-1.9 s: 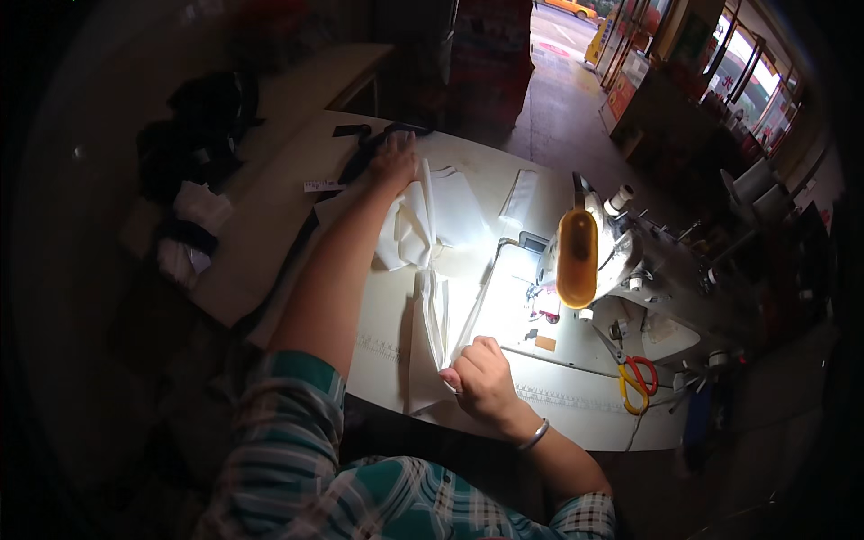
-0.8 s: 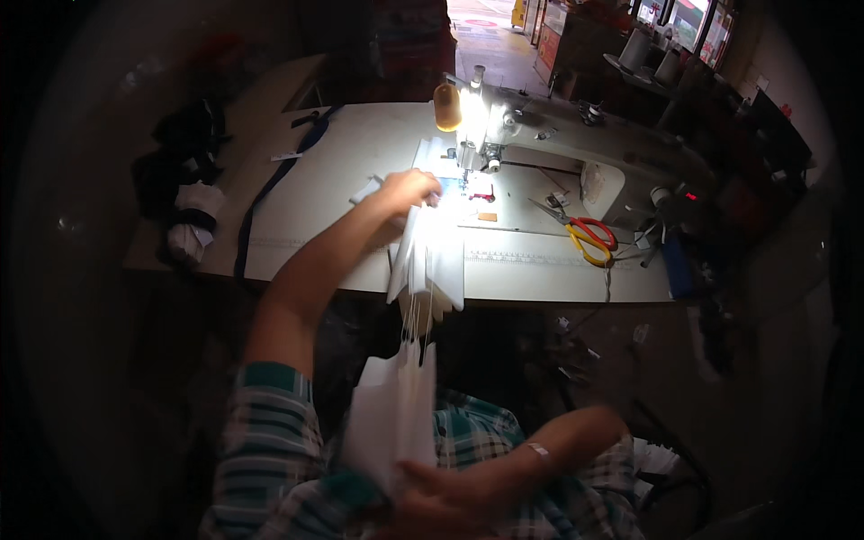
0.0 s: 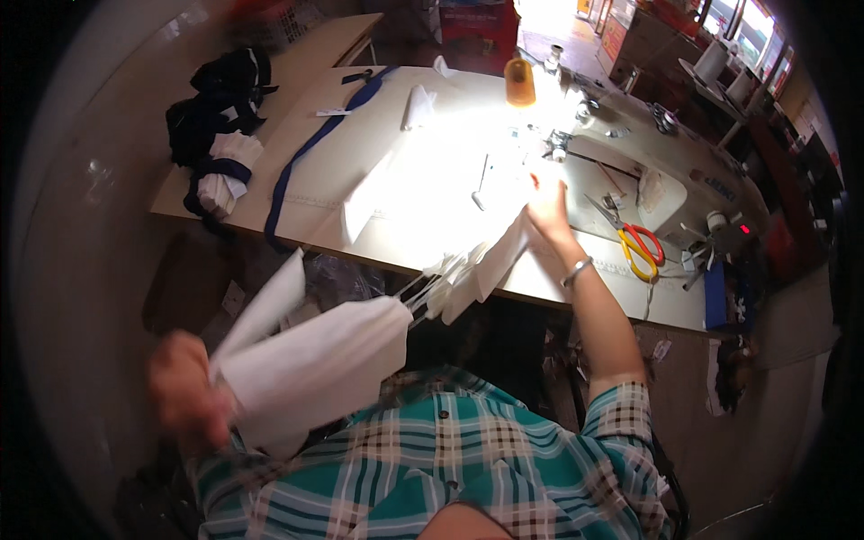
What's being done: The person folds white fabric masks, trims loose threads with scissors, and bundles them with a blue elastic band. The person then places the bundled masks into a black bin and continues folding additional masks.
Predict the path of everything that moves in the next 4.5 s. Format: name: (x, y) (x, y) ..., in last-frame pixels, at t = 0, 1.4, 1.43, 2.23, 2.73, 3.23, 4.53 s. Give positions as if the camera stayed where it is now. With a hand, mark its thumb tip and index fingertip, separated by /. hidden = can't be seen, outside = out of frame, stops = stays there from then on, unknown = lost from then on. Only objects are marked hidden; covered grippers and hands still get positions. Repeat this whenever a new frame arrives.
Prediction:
chain of white fabric pieces linked by thread: (371, 331) (520, 335) (532, 330) (309, 299) (348, 322) (472, 318) (330, 269)
left hand: (227, 443)/(213, 389) (390, 138)/(384, 142) (377, 143)/(372, 144) (144, 328)/(132, 313) (330, 115)/(331, 103) (407, 122)/(405, 124) (151, 184)/(156, 184)
right hand: (524, 177)/(521, 175) (645, 350)/(651, 367) (658, 319)/(657, 340) (456, 155)/(458, 153) (354, 479)/(366, 453) (569, 403)/(577, 400) (390, 259)/(401, 255)

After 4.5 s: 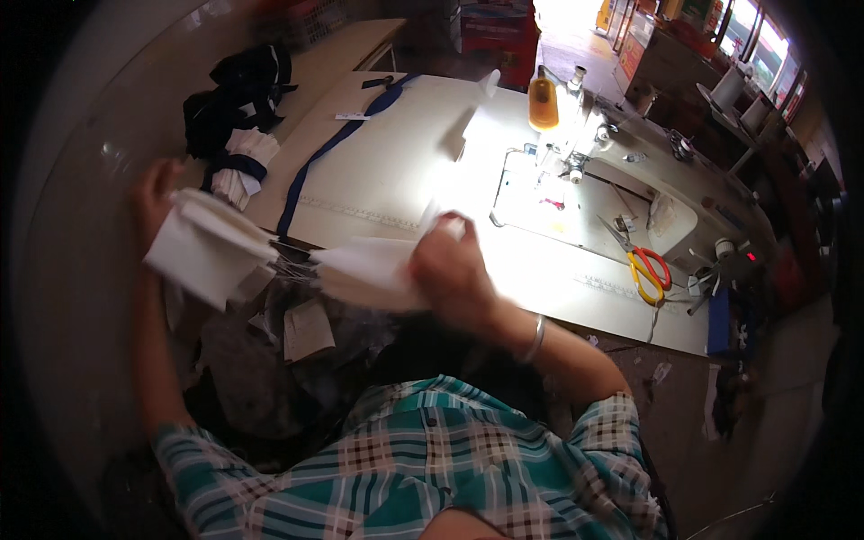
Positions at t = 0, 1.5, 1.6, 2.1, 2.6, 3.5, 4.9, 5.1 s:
chain of white fabric pieces linked by thread: (344, 273) (371, 349) (318, 325) (367, 287) (445, 361) (353, 332) (520, 276) (388, 241)
left hand: (167, 170)/(172, 170) (297, 526)/(274, 482) (212, 442)/(193, 419) (241, 103)/(245, 107) (502, 157)/(498, 162) (263, 528)/(235, 473) (344, 113)/(345, 109) (237, 181)/(255, 177)
right hand: (405, 267)/(417, 264) (449, 160)/(437, 126) (436, 162)/(430, 141) (398, 365)/(415, 357) (415, 502)/(428, 483) (447, 152)/(440, 120) (652, 267)/(634, 297) (610, 209)/(592, 224)

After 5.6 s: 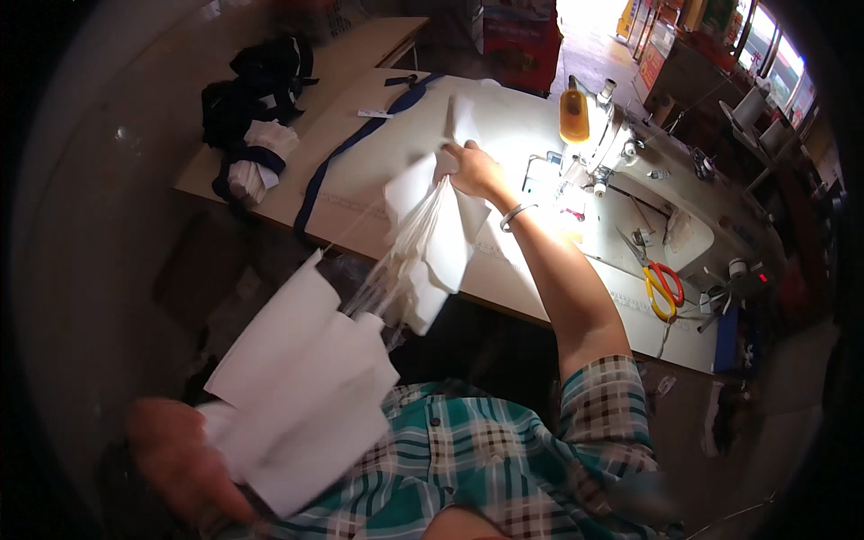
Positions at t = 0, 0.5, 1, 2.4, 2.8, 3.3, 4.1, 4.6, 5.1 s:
chain of white fabric pieces linked by thread: (344, 344) (356, 292) (460, 364) (362, 243) (378, 335) (477, 337) (362, 334) (362, 243) (422, 342)
left hand: (236, 477)/(203, 426) (220, 123)/(223, 123) (515, 182)/(537, 171) (136, 204)/(145, 196) (395, 123)/(401, 116) (432, 137)/(433, 140) (312, 518)/(295, 480) (156, 198)/(163, 192) (449, 137)/(465, 123)
right hand: (453, 169)/(452, 147) (390, 394)/(422, 381) (374, 521)/(408, 518) (464, 195)/(483, 210) (360, 501)/(364, 482) (537, 454)/(550, 439) (456, 154)/(450, 127) (479, 189)/(492, 202) (353, 507)/(364, 493)

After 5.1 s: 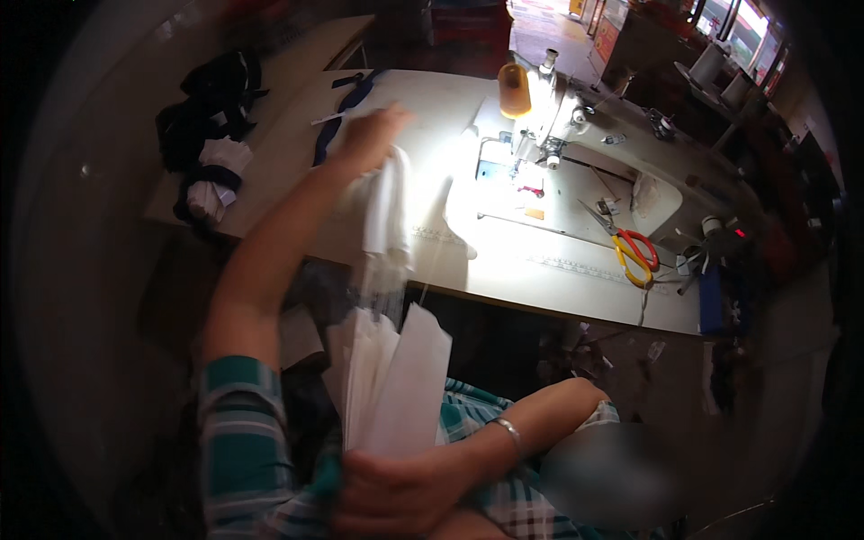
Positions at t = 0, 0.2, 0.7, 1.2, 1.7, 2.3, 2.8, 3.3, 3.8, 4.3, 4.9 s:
chain of white fabric pieces linked by thread: (385, 344) (418, 349) (511, 275) (374, 374) (306, 315) (377, 285) (369, 370) (460, 356) (456, 400) (395, 402) (312, 351)
left hand: (389, 133)/(403, 116) (452, 157)/(474, 149) (288, 166)/(286, 167) outside/(267, 523) (214, 466)/(178, 413) (267, 190)/(275, 202) (318, 165)/(310, 166) (465, 173)/(479, 165) (286, 165)/(287, 167) outside/(270, 497) (196, 509)/(174, 478)
right hand: (344, 523)/(351, 508) (368, 527)/(377, 516) (657, 292)/(649, 301) (436, 164)/(433, 126) (392, 139)/(399, 141) (413, 272)/(449, 279) (401, 501)/(416, 478) (444, 532)/(472, 514) (648, 482)/(635, 455) (577, 211)/(578, 227) (397, 158)/(399, 156)

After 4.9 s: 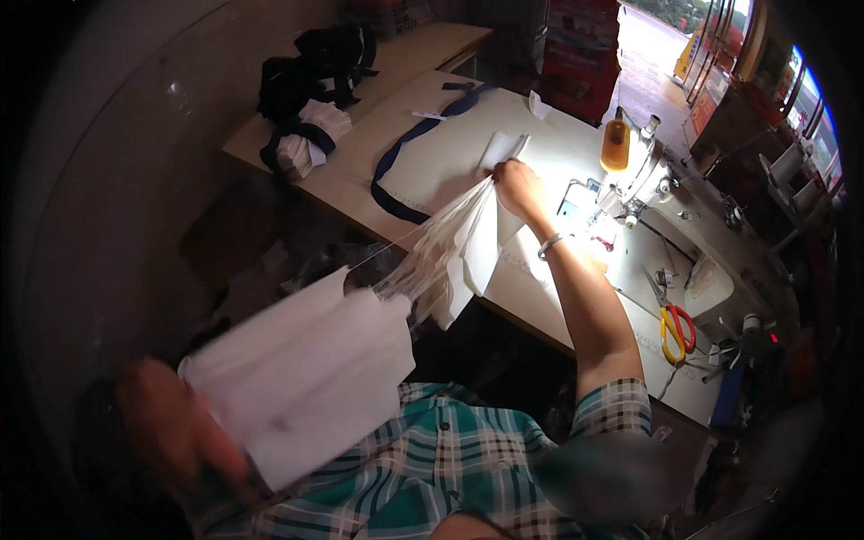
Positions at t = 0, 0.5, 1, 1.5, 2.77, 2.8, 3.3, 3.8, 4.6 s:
chain of white fabric pieces linked by thread: (365, 321) (393, 308) (473, 340) (388, 355) (459, 383) (460, 384) (574, 334) (410, 381) (337, 369)
left hand: (195, 424)/(182, 388) (226, 83)/(232, 86) (411, 168)/(414, 196) (311, 190)/(312, 213) (539, 196)/(574, 188) (544, 202)/(573, 199) (402, 146)/(401, 151) (269, 523)/(255, 458) (197, 523)/(172, 450)
right hand: (490, 175)/(492, 173) (456, 323)/(483, 333) (429, 477)/(480, 451) (398, 437)/(438, 418) (325, 536)/(355, 528) (334, 536)/(368, 528) (703, 370)/(680, 382) (542, 203)/(537, 176) (449, 211)/(458, 214)

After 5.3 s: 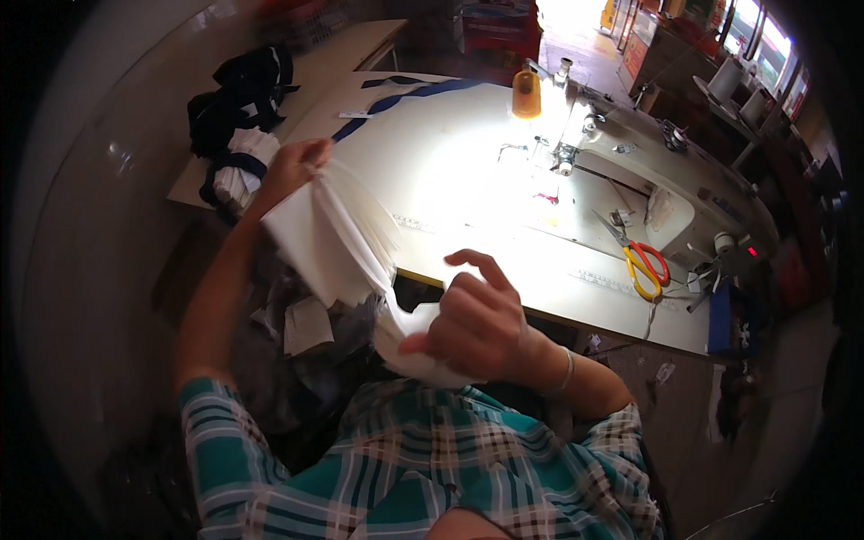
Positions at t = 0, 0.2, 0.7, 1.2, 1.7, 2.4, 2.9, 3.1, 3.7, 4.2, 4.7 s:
chain of white fabric pieces linked by thread: (358, 270) (393, 274) (438, 291) (456, 328) (553, 269) (429, 194) (388, 176) (378, 131) (385, 220) stops
left hand: (324, 156)/(312, 167) (429, 160)/(428, 158) (477, 209)/(487, 208) (494, 224)/(521, 215) (384, 131)/(387, 125) (244, 101)/(249, 94) (224, 90)/(221, 89) (202, 98)/(197, 92) (436, 195)/(438, 163) (430, 187)/(443, 165) (432, 188)/(445, 166)
right hand: (398, 353)/(445, 340) (387, 435)/(415, 409) (464, 486)/(495, 459) outside/(587, 519) (704, 308)/(703, 320) (566, 177)/(560, 190) (506, 164)/(500, 166) (473, 130)/(473, 131) (457, 164)/(461, 169) (459, 187)/(463, 185) (463, 196)/(465, 191)

